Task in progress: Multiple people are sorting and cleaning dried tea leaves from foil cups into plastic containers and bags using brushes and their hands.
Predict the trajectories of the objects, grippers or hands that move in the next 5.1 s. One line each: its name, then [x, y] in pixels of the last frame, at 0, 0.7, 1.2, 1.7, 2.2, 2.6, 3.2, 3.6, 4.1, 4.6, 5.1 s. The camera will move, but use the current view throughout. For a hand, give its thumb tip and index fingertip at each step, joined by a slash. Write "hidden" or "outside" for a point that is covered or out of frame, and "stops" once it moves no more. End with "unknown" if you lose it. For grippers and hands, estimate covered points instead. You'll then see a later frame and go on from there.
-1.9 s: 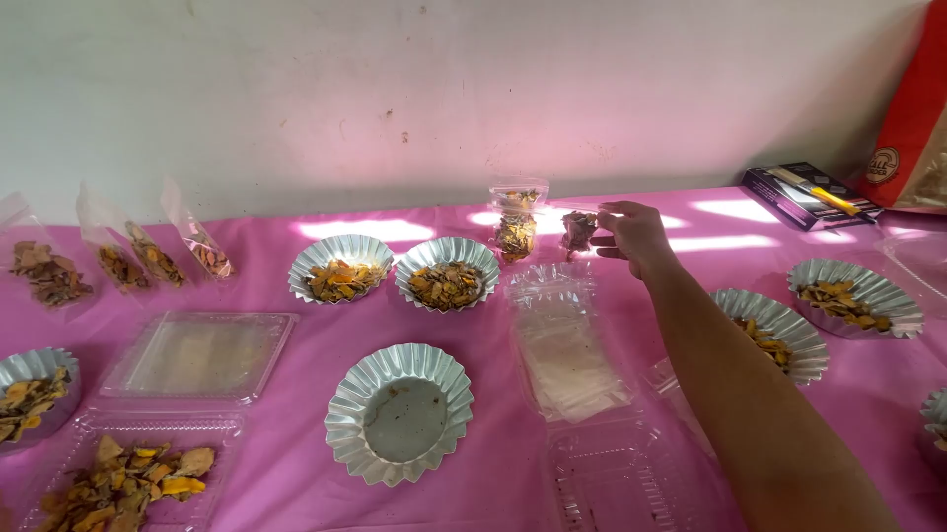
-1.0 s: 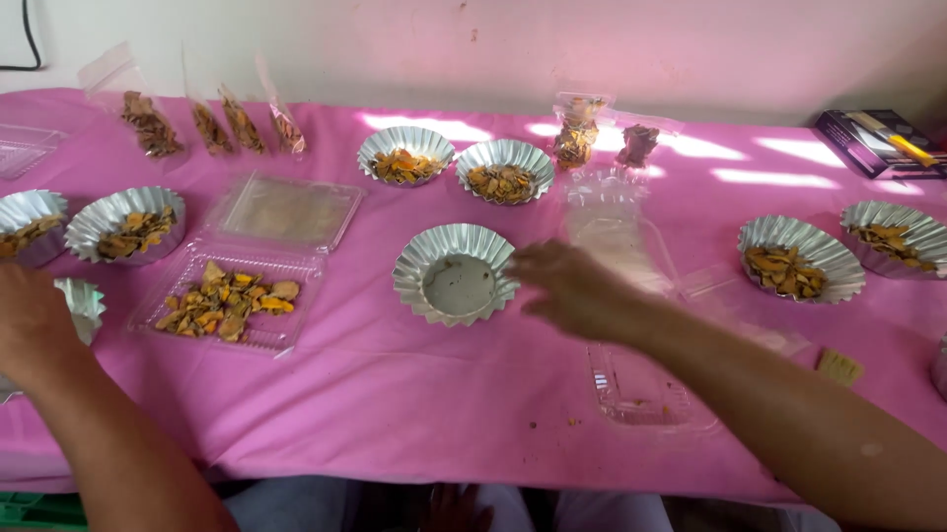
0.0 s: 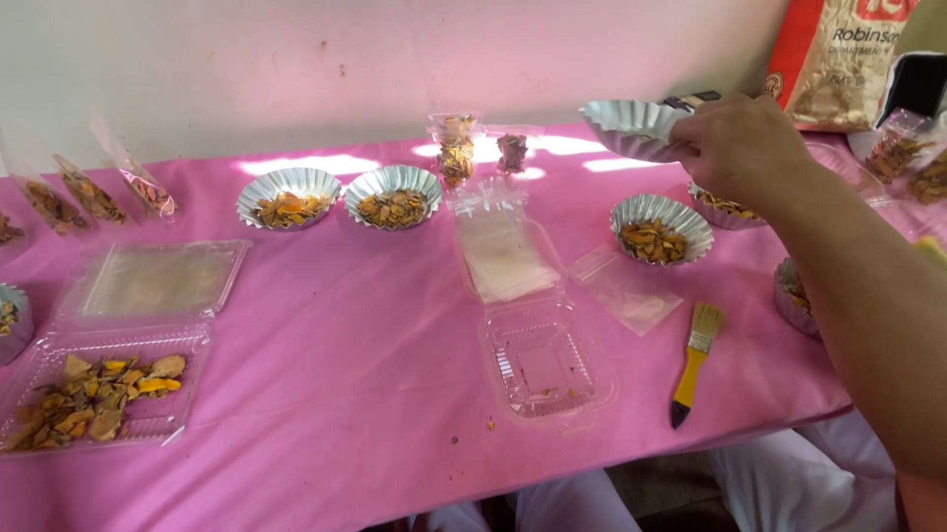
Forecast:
empty fluted foil cup: [639, 130] [581, 160] [609, 156] stops
fluted foil cup of dried leaves: [392, 198] [392, 198] [361, 182] [359, 280] [394, 383] stops
yellow-handled paintbrush: [694, 362] [694, 362] [694, 362] [694, 362] [694, 362] [694, 362] [708, 362] [815, 344] [588, 354] [493, 372] [503, 402]
dried orange leaf piece: hidden hidden hidden hidden hidden hidden [390, 336] [397, 315] [423, 320] [416, 334] [417, 335]
left hand: [191, 516]/[190, 505] outside unknown
right hand: [677, 154]/[675, 154] [592, 184]/[606, 178] [409, 236]/[411, 234] [414, 330]/[404, 336] [625, 322]/[618, 298] [734, 372]/[683, 333] [711, 364]/[694, 350] [798, 334]/[799, 321] [551, 321]/[561, 315] [468, 334]/[484, 329] [468, 368]/[481, 362]

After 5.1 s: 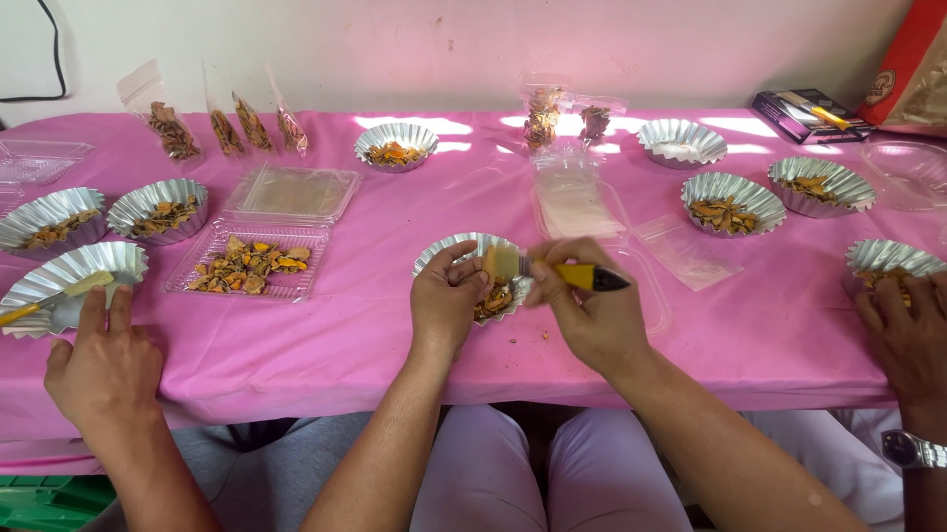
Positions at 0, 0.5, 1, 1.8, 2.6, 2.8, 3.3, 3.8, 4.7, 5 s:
yellow-handled paintbrush: [559, 272] [551, 267] [554, 253] [537, 285] [587, 307] [575, 292] [575, 310] [653, 299] [831, 355] [830, 352]
dried orange leaf piece: [490, 263] [500, 252] [514, 255] [507, 273] [501, 282] [512, 292] [504, 282] [523, 276] [627, 305] [627, 305]
left hand: [484, 280]/[475, 244] [494, 267]/[487, 231] [508, 267]/[516, 232] [500, 275]/[510, 254] [499, 289]/[498, 264] [504, 289]/[501, 264] [502, 288]/[498, 267] [516, 271]/[514, 262] [432, 283]/[449, 288] [432, 297]/[456, 304]
right hand: [533, 268]/[543, 267] [533, 261]/[526, 247] [532, 262]/[534, 239] [525, 290]/[514, 291] [557, 297]/[558, 302] [554, 285]/[555, 291] [552, 298]/[553, 308] [633, 291]/[632, 286] [816, 330]/[811, 339] [824, 327]/[815, 336]

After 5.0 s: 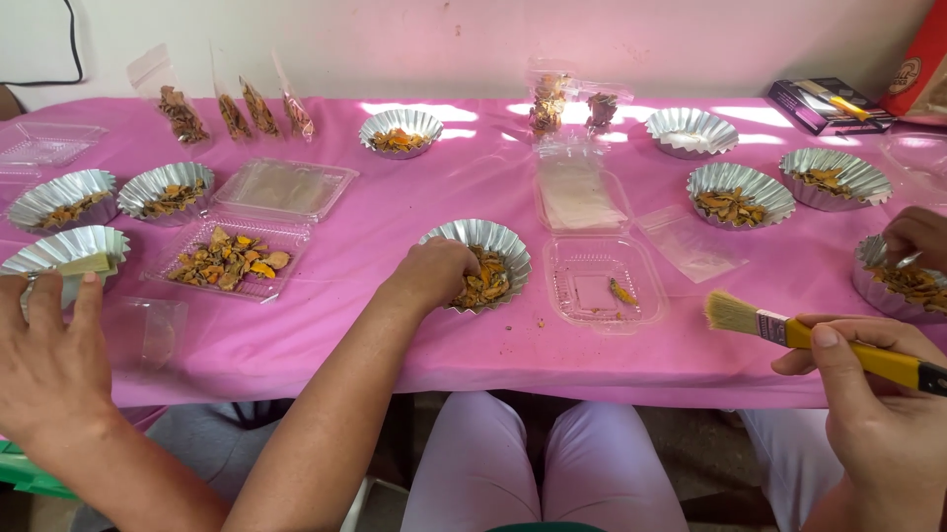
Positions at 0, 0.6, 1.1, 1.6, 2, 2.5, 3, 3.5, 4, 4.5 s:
yellow-handled paintbrush: [829, 344] [821, 348] [814, 349] [639, 306] [576, 274] [566, 300] [573, 281] [600, 283] [566, 271] [563, 269]
dried orange leaf piece: hidden hidden hidden [509, 268] [501, 267] [495, 263] [499, 263] [500, 261] [524, 256] [513, 260]
left hand: [434, 284]/[458, 291] [467, 265]/[482, 273] [461, 262]/[479, 271] [508, 274]/[511, 247] [501, 270]/[495, 236] [494, 270]/[486, 236] [508, 277]/[496, 241] [503, 267]/[494, 240] [530, 272]/[527, 234] [536, 273]/[528, 230]
right hand: [824, 319]/[816, 329] [803, 323]/[793, 331] [793, 322]/[783, 328] [619, 303]/[621, 294] [553, 280]/[558, 271] [544, 288]/[546, 291] [557, 267]/[559, 267] [580, 274]/[575, 270] [537, 264]/[533, 253] [540, 262]/[536, 256]

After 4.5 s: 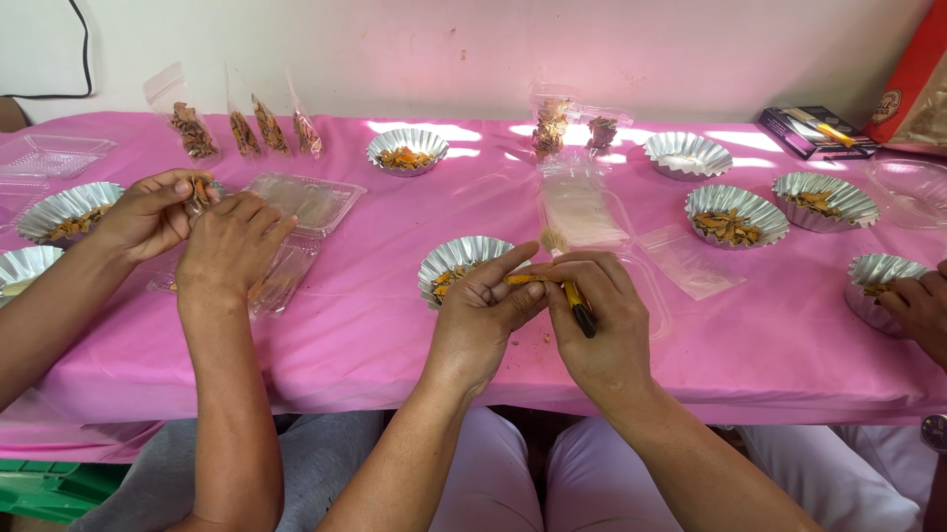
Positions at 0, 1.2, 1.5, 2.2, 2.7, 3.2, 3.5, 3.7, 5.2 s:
yellow-handled paintbrush: [570, 287] [674, 318] [649, 290] [739, 328] [859, 361] [801, 364] [780, 366] [781, 368] [602, 262]
dried orange leaf piece: [522, 278] [530, 297] [548, 314] [542, 279] [621, 320] stops
left hand: [542, 291]/[533, 248] [531, 308]/[539, 276] [549, 326]/[560, 289] [550, 289]/[553, 270] [519, 258]/[517, 259] [441, 284]/[479, 286] [437, 292]/[458, 297] [437, 291]/[458, 300] [508, 271]/[508, 259]
right hand: [547, 280]/[544, 274] [656, 316]/[635, 309] [641, 299]/[627, 277] [730, 330]/[712, 320] [875, 356]/[847, 328] [783, 351]/[773, 348] [765, 358]/[754, 367] [764, 360]/[754, 362] [585, 262]/[588, 257]

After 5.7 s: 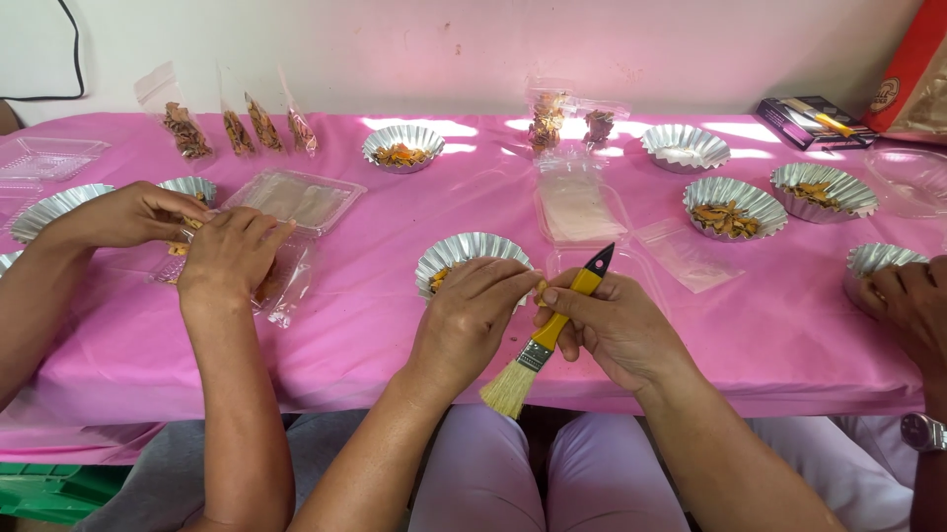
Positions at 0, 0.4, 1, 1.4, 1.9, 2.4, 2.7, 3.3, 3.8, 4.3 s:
yellow-handled paintbrush: [552, 328] [545, 325] [572, 321] [611, 328] [614, 316] [617, 345] [778, 380] [800, 382] [792, 382] [786, 381]
curved dried yellow leaf piece: [540, 288] [525, 288] [523, 294] [521, 284] [524, 286] [531, 286] [581, 265] [601, 296] stops
left hand: [526, 282]/[539, 276] [527, 290]/[527, 275] [525, 295]/[520, 286] [518, 294]/[521, 280] [521, 294]/[518, 282] [525, 292]/[528, 279] [582, 266]/[582, 262] [464, 260]/[491, 256] [453, 278]/[477, 283] [459, 277]/[479, 283]
right hand: [545, 293]/[541, 292] [535, 302]/[529, 305] [569, 303]/[565, 299] [608, 325]/[601, 328] [614, 297]/[610, 308] [609, 328]/[602, 340] [771, 358]/[755, 368] [799, 359]/[780, 369] [790, 358]/[773, 371] [780, 355]/[763, 369]

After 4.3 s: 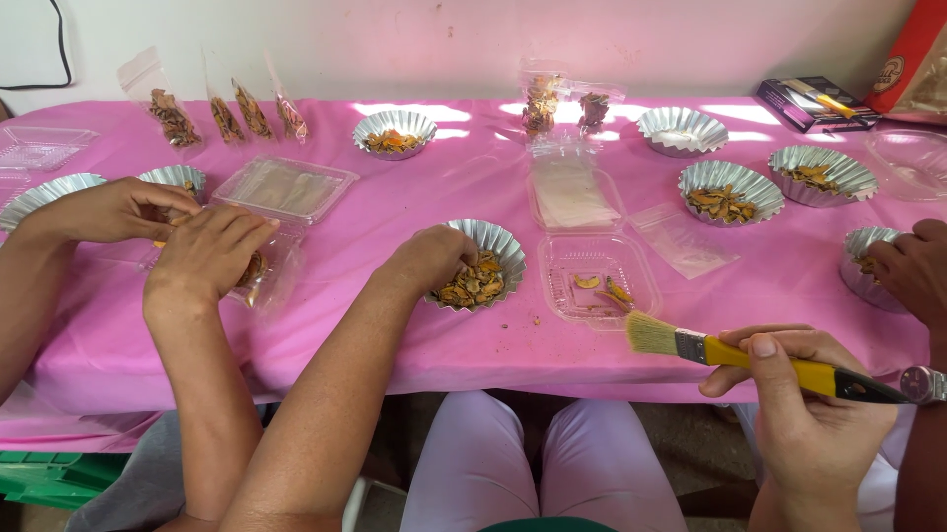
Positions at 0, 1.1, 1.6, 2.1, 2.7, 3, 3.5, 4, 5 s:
yellow-handled paintbrush: [767, 364] [747, 361] [706, 349] [597, 233] [589, 261] [555, 278] [620, 271] [619, 287] [589, 322]
small dried orange leaf piece: hidden [459, 241] [471, 242] [503, 271] [499, 262] [519, 289] [508, 277] [512, 272] [532, 314]
left hand: [450, 265]/[470, 270] [458, 251]/[466, 242] [476, 255]/[472, 240] [509, 288]/[498, 238] [510, 282]/[491, 235] [531, 298]/[521, 262] [507, 286]/[501, 260] [505, 286]/[497, 256] [527, 317]/[525, 292]
right hand: [762, 338]/[744, 352] [745, 340]/[727, 353] [700, 325]/[683, 335] [602, 222]/[600, 226] [571, 257]/[572, 248] [531, 280]/[525, 274] [613, 265]/[608, 262] [608, 286]/[606, 281] [572, 345]/[569, 319]

